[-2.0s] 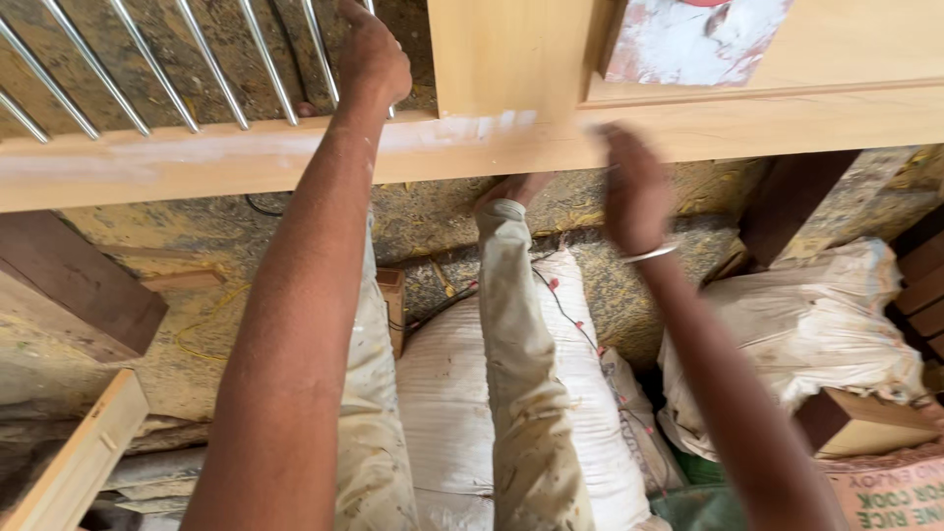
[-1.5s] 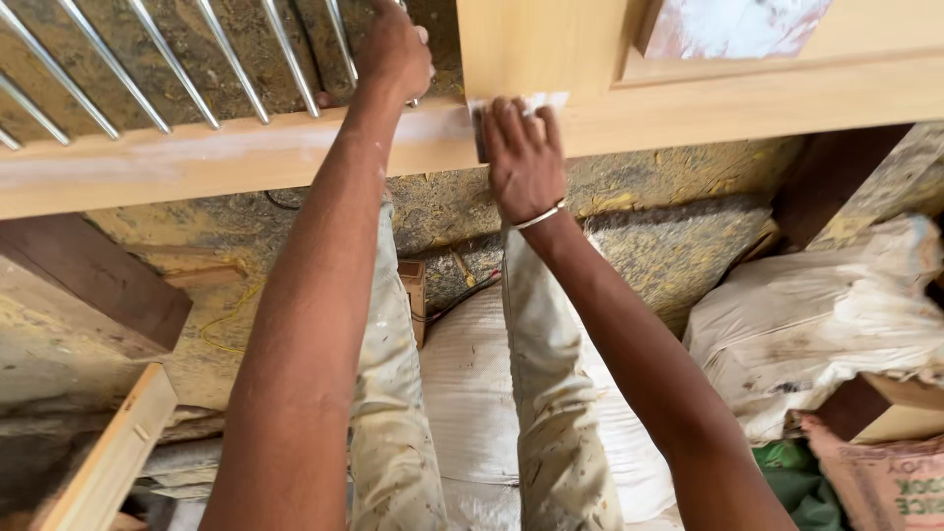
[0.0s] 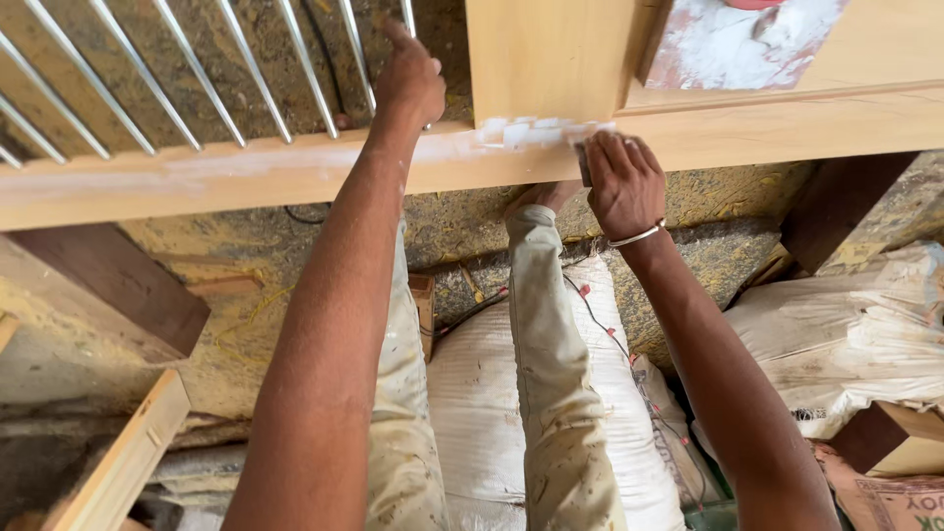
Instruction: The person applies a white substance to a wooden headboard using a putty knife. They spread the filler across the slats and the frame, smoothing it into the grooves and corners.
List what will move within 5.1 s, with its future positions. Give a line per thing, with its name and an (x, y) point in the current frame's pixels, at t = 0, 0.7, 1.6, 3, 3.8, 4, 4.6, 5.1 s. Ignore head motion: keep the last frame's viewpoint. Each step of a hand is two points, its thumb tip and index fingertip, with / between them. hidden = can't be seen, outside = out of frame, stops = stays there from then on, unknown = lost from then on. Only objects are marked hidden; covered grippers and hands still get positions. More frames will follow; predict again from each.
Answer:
metal putty knife: (584, 158) (503, 172) (584, 165) (632, 140) (550, 120) (581, 44) outside outside
left hand: (435, 69)/(382, 12) (431, 62)/(389, 18) (425, 67)/(376, 8) (421, 77)/(370, 20) (422, 74)/(372, 19) (425, 87)/(382, 44) (426, 85)/(394, 46) (417, 95)/(392, 50)
right hand: (589, 153)/(592, 138) (512, 195)/(507, 167) (592, 172)/(582, 160) (635, 159)/(639, 137) (546, 124)/(550, 102) (586, 56)/(589, 47) outside outside

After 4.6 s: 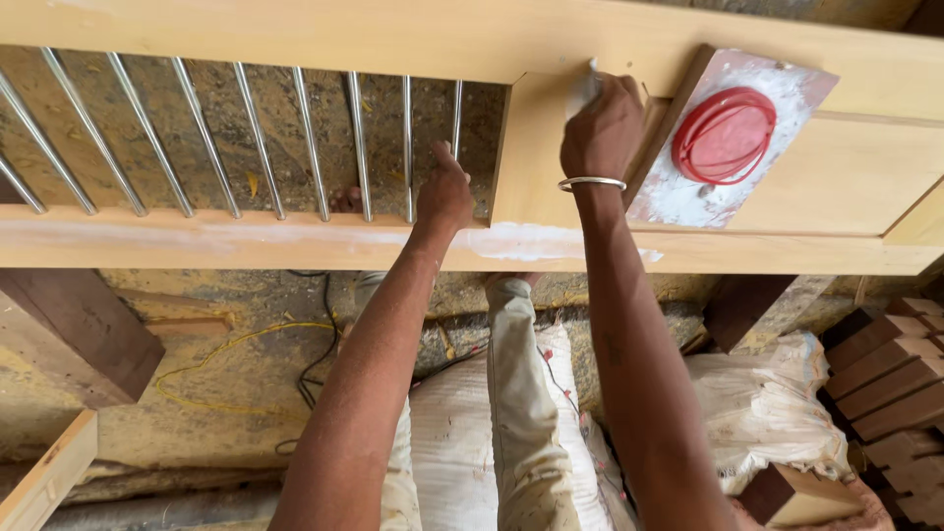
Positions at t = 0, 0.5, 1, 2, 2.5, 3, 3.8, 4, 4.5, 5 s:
metal putty knife: (586, 89) (588, 116) (579, 152) (592, 187) (617, 139) (595, 143) (525, 96) (516, 116) (524, 77) (519, 82)
left hand: (457, 177)/(431, 142) (447, 184)/(429, 144) (448, 175)/(418, 139) (447, 163)/(414, 114) (451, 163)/(420, 124) (460, 164)/(425, 117) (460, 164)/(424, 126) (462, 162)/(439, 130) stops
right hand: (602, 96)/(600, 80) (605, 132)/(598, 116) (593, 166)/(589, 152) (599, 202)/(588, 178) (628, 128)/(626, 116) (621, 152)/(598, 150) (550, 90)/(537, 71) (536, 117)/(532, 102) (546, 71)/(527, 70) (538, 74)/(529, 82)

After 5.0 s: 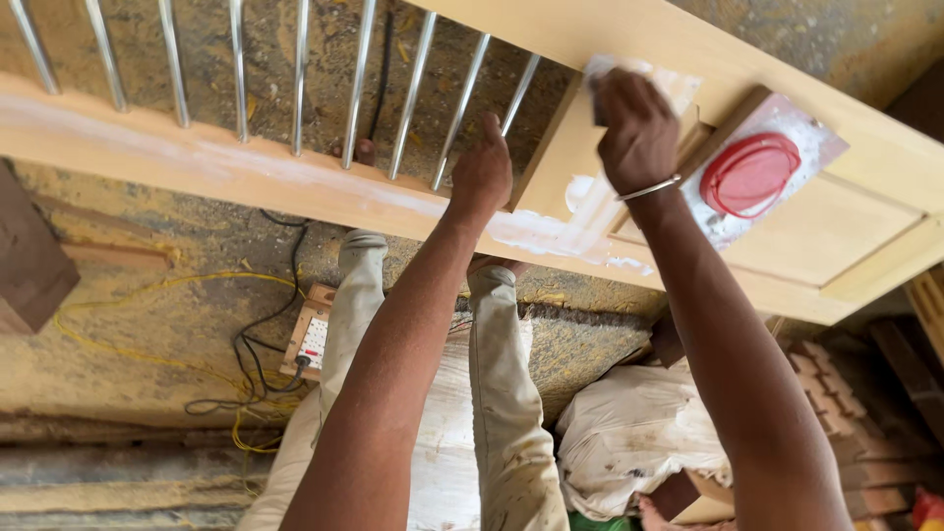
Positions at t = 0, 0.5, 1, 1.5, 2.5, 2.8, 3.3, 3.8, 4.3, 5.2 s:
metal putty knife: (599, 94) (641, 108) (682, 116) (698, 135) (731, 123) (679, 103) (712, 98) (530, 54) (702, 176) (648, 95)
putty-smeared board with red lid: (754, 171) (754, 171) (754, 171) (754, 171) (754, 171) (754, 171) (754, 171) (754, 171) (774, 184) (766, 189)
left hand: (497, 153)/(482, 116) (494, 148)/(479, 117) (487, 155)/(479, 116) (489, 159)/(475, 120) (490, 158)/(481, 115) (489, 157)/(477, 114) (489, 159)/(482, 121) (494, 157)/(486, 138) (481, 157)/(460, 106) (470, 159)/(458, 103)
right hand: (618, 92)/(608, 97) (666, 124)/(648, 104) (702, 129)/(687, 111) (700, 141)/(692, 128) (713, 132)/(713, 129) (680, 99)/(678, 115) (706, 115)/(708, 86) (536, 75)/(541, 64) (698, 189)/(695, 164) (657, 92)/(653, 99)

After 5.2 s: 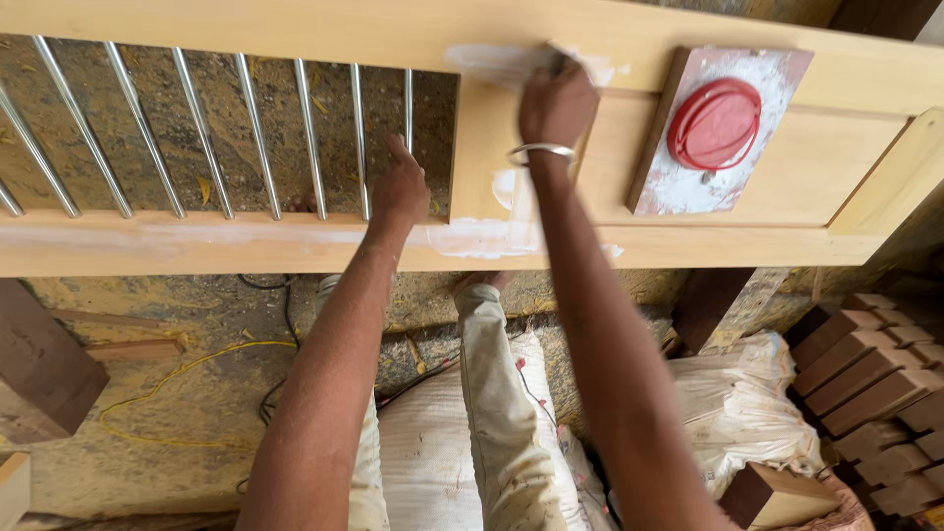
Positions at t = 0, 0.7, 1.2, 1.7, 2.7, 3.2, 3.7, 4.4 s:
metal putty knife: (552, 62) (458, 62) (501, 63) (544, 76) (544, 66) (462, 102) (562, 243) (584, 265)
left hand: (411, 171)/(381, 121) (408, 163)/(387, 129) (410, 163)/(390, 128) (403, 162)/(382, 128) (399, 165)/(378, 131) (399, 168)/(372, 127) (459, 205)/(461, 190) (566, 255)/(561, 248)
right hand: (558, 56)/(560, 65) (485, 66)/(462, 57) (514, 73)/(493, 74) (556, 95)/(533, 83) (549, 75)/(557, 54) (458, 106)/(461, 96) (583, 244)/(568, 226) (603, 263)/(587, 244)

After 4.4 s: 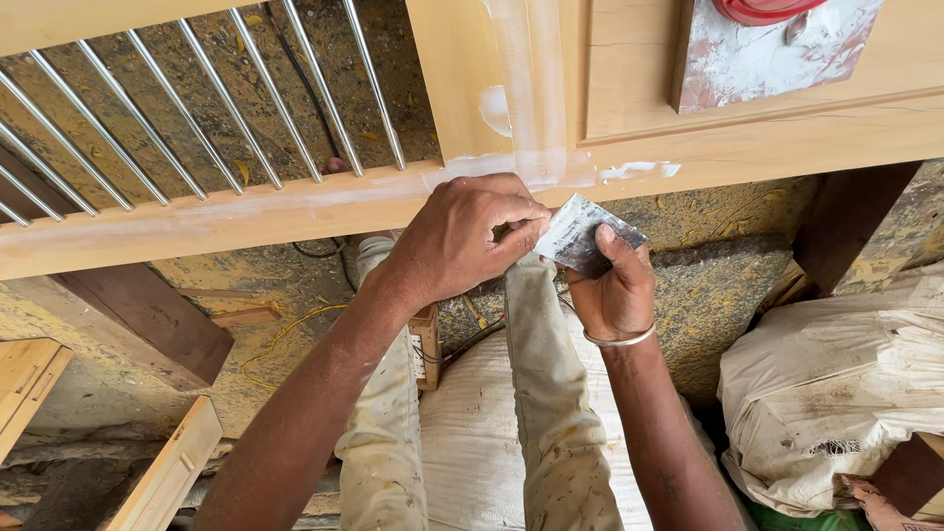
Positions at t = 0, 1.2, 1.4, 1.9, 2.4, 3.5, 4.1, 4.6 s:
metal putty knife: (587, 236) (559, 223) (548, 215) outside (445, 3) outside (434, 8) (404, 41)
left hand: (540, 228)/(541, 220) (460, 179)/(456, 184) (451, 184)/(444, 216) (429, 245)/(435, 239) (388, 222)/(374, 200) (411, 230)/(380, 204) (384, 230)/(365, 212) (397, 227)/(383, 214)
right hand: (609, 232)/(592, 209) (584, 215)/(572, 191) (580, 203)/(570, 176) outside (444, 7)/(450, 25) (491, 3)/(507, 17) outside (415, 32)/(395, 24)

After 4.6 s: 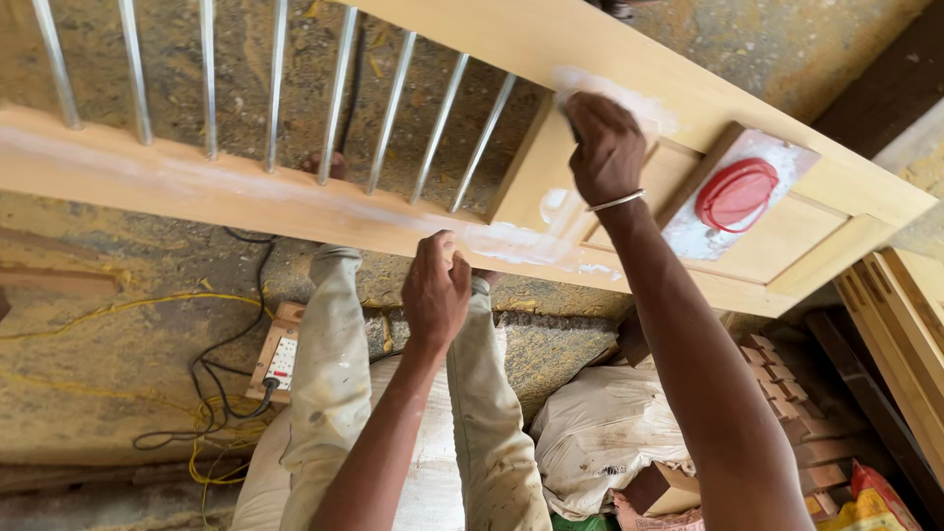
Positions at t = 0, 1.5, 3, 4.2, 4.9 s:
metal putty knife: (571, 112) (632, 137) (679, 148) (673, 149) (565, 160)
right hand: (584, 111)/(573, 98) (646, 143)/(635, 134) (675, 158)/(695, 132) (667, 155)/(680, 148) (583, 176)/(570, 163)

